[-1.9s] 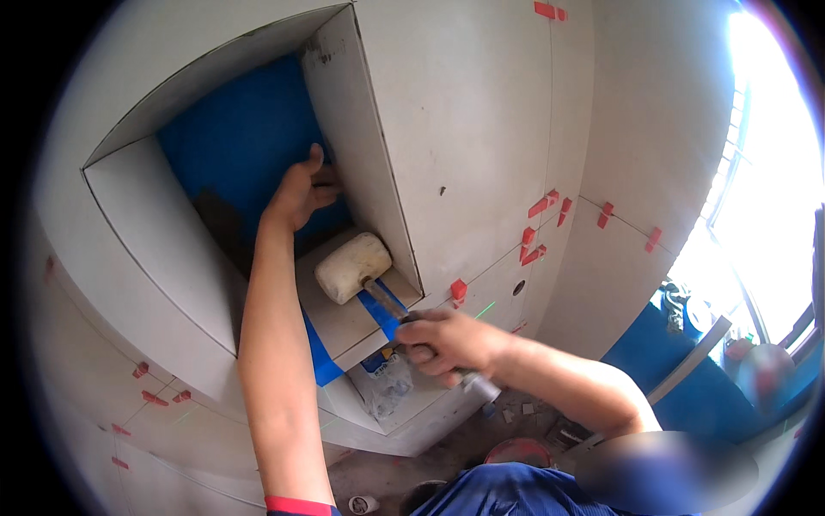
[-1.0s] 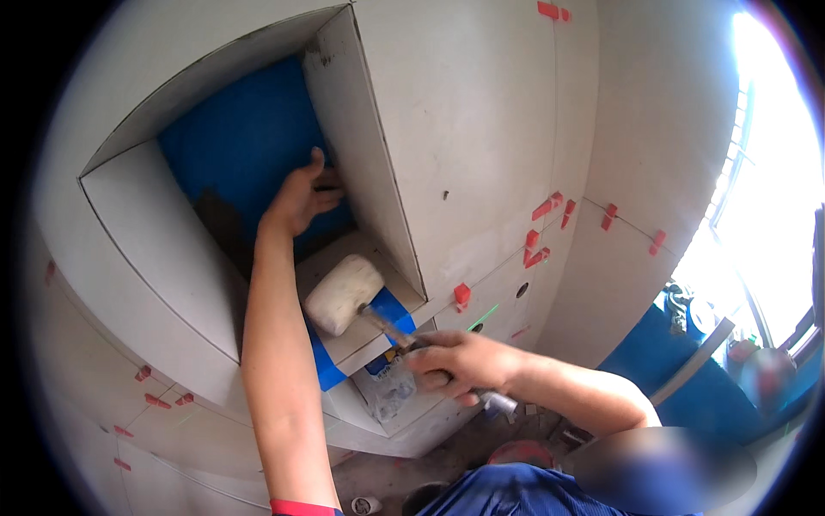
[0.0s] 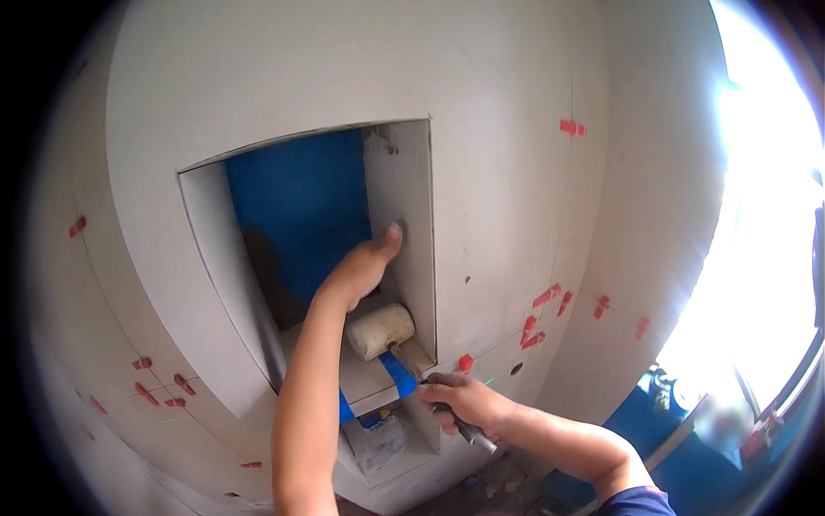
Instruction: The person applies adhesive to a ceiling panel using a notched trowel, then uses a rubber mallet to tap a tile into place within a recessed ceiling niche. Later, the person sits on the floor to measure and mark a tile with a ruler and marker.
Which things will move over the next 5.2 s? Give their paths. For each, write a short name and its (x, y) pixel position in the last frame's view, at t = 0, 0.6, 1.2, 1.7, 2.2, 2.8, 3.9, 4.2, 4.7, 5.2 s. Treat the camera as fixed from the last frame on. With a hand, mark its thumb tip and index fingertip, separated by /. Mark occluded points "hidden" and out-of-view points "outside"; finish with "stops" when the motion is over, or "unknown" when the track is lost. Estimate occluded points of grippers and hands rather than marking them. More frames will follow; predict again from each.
white rubber mallet: (396, 350) (382, 331) (371, 319) (566, 426) (539, 459) (514, 485) (327, 362) (315, 363) (359, 343) (318, 351)
left hand: (398, 227)/(389, 241) (441, 400)/(424, 378) (479, 391)/(431, 354) (464, 449)/(456, 432) (288, 410)/(218, 413) (264, 372)/(179, 368) (248, 319)/(155, 306) stops
right hand: (422, 390)/(424, 396) (469, 368)/(433, 338) (434, 344)/(416, 325) (581, 467)/(579, 453) (566, 504)/(569, 500) (536, 502)/(540, 502) (320, 381)/(323, 394) (312, 382)/(314, 394) (342, 359)/(347, 369) (312, 358)/(315, 368)

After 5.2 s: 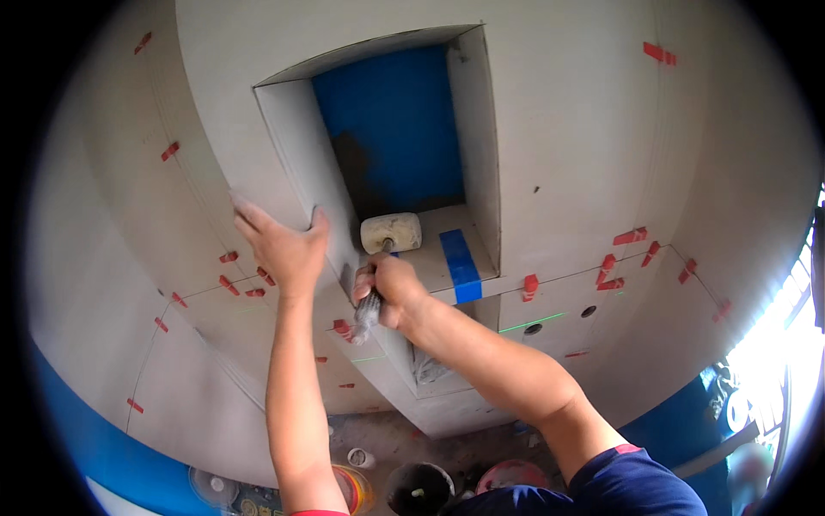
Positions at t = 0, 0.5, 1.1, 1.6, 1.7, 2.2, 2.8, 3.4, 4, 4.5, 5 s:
white rubber mallet: (387, 246) (426, 232) (430, 239) (429, 237) (427, 247) (500, 370) hidden hidden (403, 154) (492, 346) outside
left hand: (316, 209)/(234, 196) (313, 212)/(233, 197) (309, 215)/(230, 199) (310, 216)/(228, 198) (312, 217)/(230, 201) (315, 222)/(236, 204) (373, 400)/(368, 394) (306, 339)/(303, 333) (270, 101)/(203, 62) (244, 215)/(213, 191) outside
right hand: (380, 253)/(380, 262) (403, 252)/(402, 258) (411, 258)/(405, 266) (417, 256)/(418, 268) (413, 259)/(416, 273) (517, 420)/(529, 424) (564, 466)/(565, 467) (564, 468)/(564, 470) (422, 185)/(423, 209) (522, 390)/(529, 404) outside

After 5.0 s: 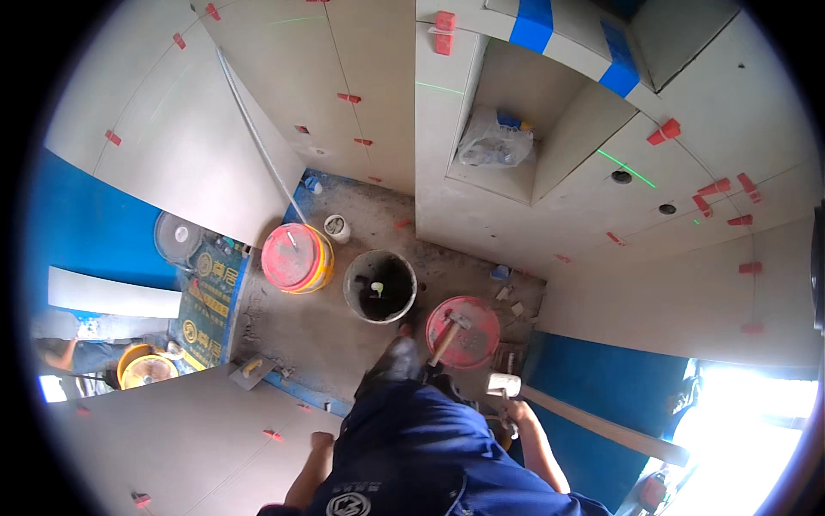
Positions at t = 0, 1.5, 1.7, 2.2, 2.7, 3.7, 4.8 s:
white rubber mallet: (505, 392) (474, 203) (474, 203) hidden hidden hidden hidden
long metal ruler strip: (256, 139) (256, 139) (256, 139) (254, 126) (166, 173) (55, 288) (118, 474)
white marker pen: (291, 240) (291, 240) (291, 240) (270, 161) (251, 173) hidden hidden
left hand: (332, 432)/(330, 430) (246, 396)/(253, 398) (264, 424)/(271, 426) (289, 430)/(294, 430) (263, 393)/(271, 397) (149, 347)/(153, 349) (182, 442)/(186, 440)
right hand: (499, 397)/(498, 404) (341, 286)/(344, 281) (305, 260)/(311, 254) (273, 171)/(284, 170) (262, 176)/(273, 176) (70, 309)/(72, 309) unknown

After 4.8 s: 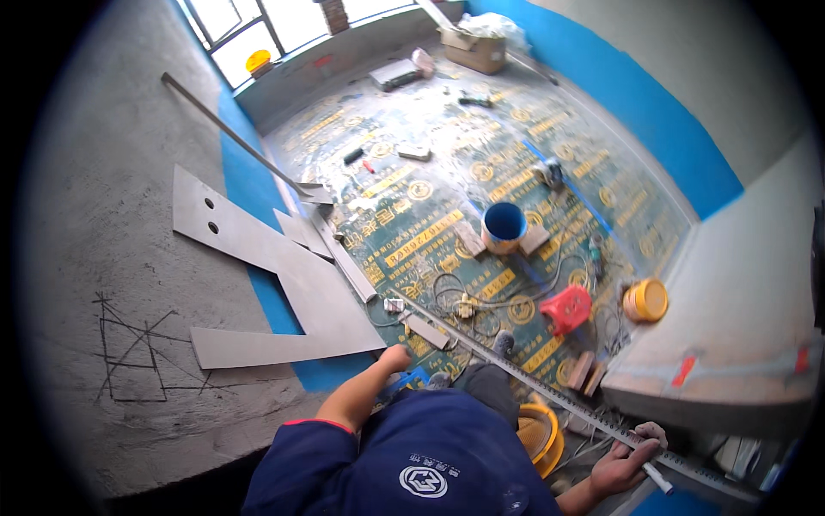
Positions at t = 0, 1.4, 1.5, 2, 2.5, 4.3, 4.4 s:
long metal ruler strip: (548, 393) (455, 185) (450, 188) (450, 216) (526, 203) (508, 187) (510, 184)
white marker pen: (655, 475) hidden hidden hidden (533, 155) (554, 186) (555, 184)
rectangular beige tile: (321, 230) (305, 211) (304, 214) (310, 209) (328, 211) (512, 222) (513, 222)
left hand: (408, 361)/(408, 360) (322, 255)/(313, 267) (321, 258)/(312, 268) (325, 250)/(323, 254) (322, 250)/(321, 252) (526, 259)/(525, 261) (526, 258)/(526, 260)
right hand: (657, 444)/(642, 432) (460, 126)/(465, 135) (451, 128)/(458, 138) (459, 152)/(467, 158) (515, 158)/(517, 164) (553, 181)/(544, 186) (554, 179)/(545, 184)

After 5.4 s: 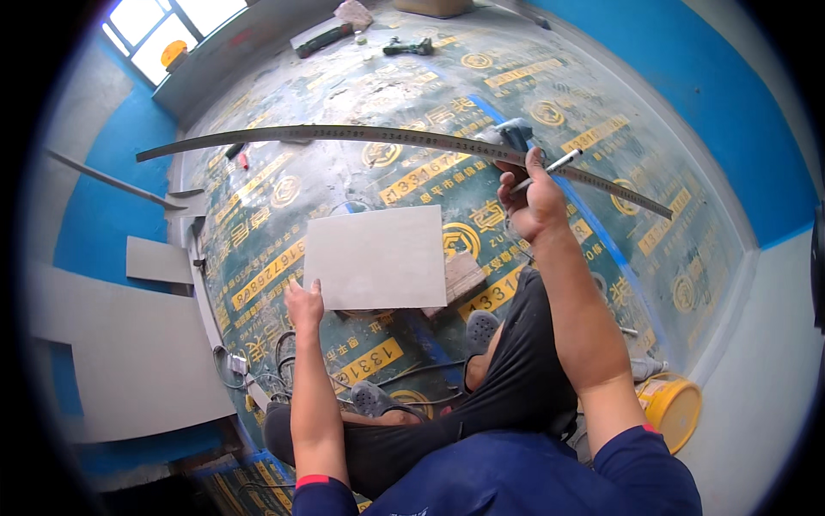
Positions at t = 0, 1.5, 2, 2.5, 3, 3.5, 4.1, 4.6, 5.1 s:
long metal ruler strip: (393, 135) (241, 267) (188, 323) (121, 426) (472, 141) (453, 223) (356, 193) (368, 196) (399, 226)
white marker pen: (547, 170) (425, 205) (459, 173) (480, 159) (394, 258) (359, 333) (371, 279) (372, 288) (385, 277)
left hand: (321, 281)/(302, 281) (173, 316)/(188, 293) unknown
right hand: (535, 149)/(510, 157) (408, 194)/(387, 206) (454, 166)/(428, 198) (466, 148)/(460, 163) (380, 267)/(371, 277) (366, 338)/(374, 334) (369, 263)/(366, 274) (369, 272)/(373, 280) (380, 265)/(384, 275)

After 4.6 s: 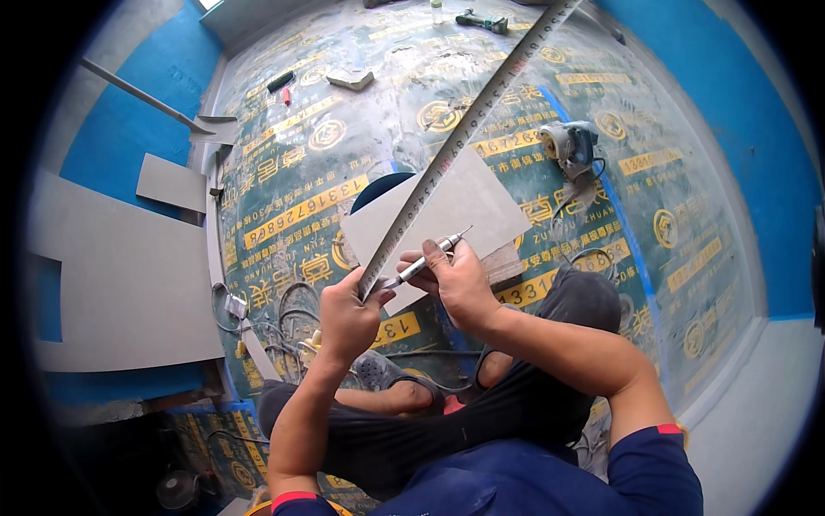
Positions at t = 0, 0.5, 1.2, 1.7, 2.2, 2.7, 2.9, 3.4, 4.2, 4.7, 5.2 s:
long metal ruler strip: (445, 157) (471, 199) (349, 333) (360, 308) (376, 316) (379, 312) (376, 313) (386, 311) stops
white marker pen: (428, 259) (441, 250) (443, 250) (435, 270) (430, 265) (440, 259) (440, 255) (438, 258) (440, 258) (441, 260) (453, 247)
left hand: (387, 294)/(383, 287) (403, 287)/(391, 280) (382, 324)/(356, 329) (348, 306)/(328, 319) (378, 322)/(373, 320) (372, 325)/(372, 321) (365, 325)/(366, 321) (376, 318)/(375, 320) (377, 317)/(378, 319) (384, 317)/(386, 317) (379, 319)/(380, 322)
right hand: (430, 242)/(428, 251) (441, 236)/(439, 247) (443, 260)/(448, 246) (430, 285)/(446, 276) (430, 275)/(441, 267) (438, 273)/(447, 263) (439, 271)/(448, 259) (441, 277)/(450, 264) (440, 280)/(448, 263) (442, 278)/(448, 261) (441, 258)/(457, 248)

